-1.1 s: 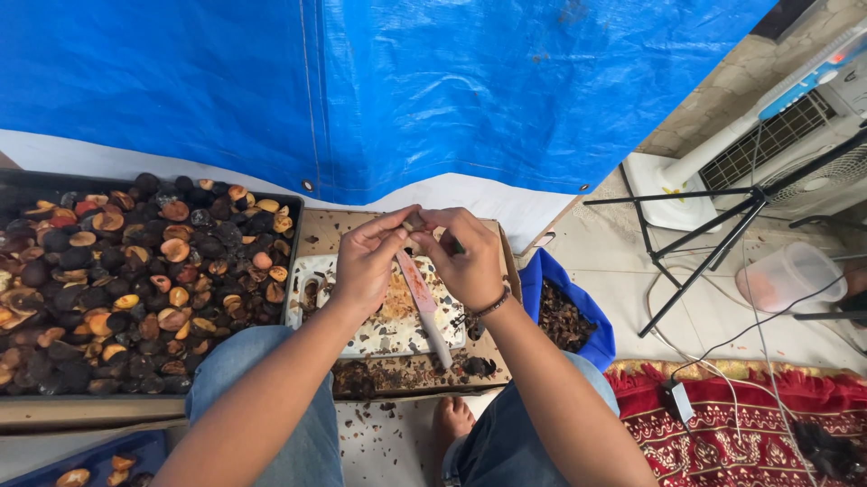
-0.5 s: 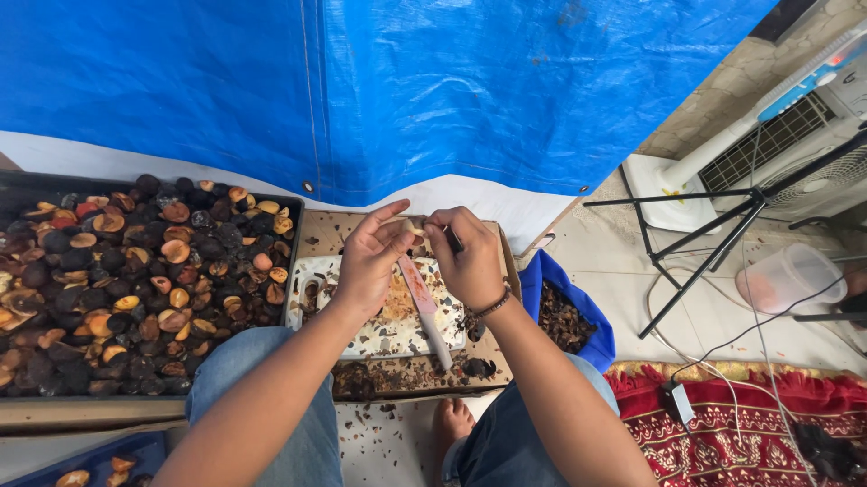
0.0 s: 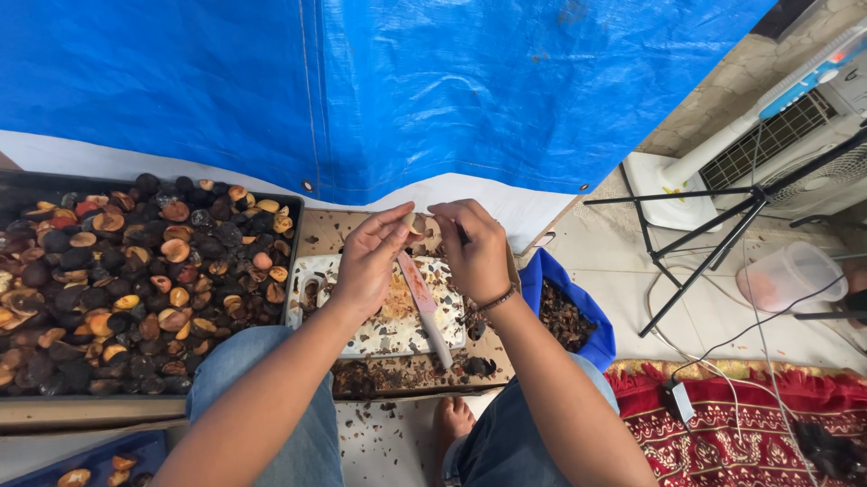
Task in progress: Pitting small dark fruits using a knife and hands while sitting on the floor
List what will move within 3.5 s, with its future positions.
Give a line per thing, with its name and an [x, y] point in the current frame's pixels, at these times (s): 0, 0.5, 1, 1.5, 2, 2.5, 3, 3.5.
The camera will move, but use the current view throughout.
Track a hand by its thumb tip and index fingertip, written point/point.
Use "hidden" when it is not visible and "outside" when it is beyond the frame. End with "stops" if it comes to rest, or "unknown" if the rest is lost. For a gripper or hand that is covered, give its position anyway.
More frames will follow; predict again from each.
right hand: [442, 218]/[431, 216] [422, 226]/[419, 215] [417, 231]/[418, 228] [427, 225]/[425, 228] [432, 222]/[425, 226] [420, 228]/[419, 226] [420, 226]/[419, 225] [414, 233]/[417, 221]

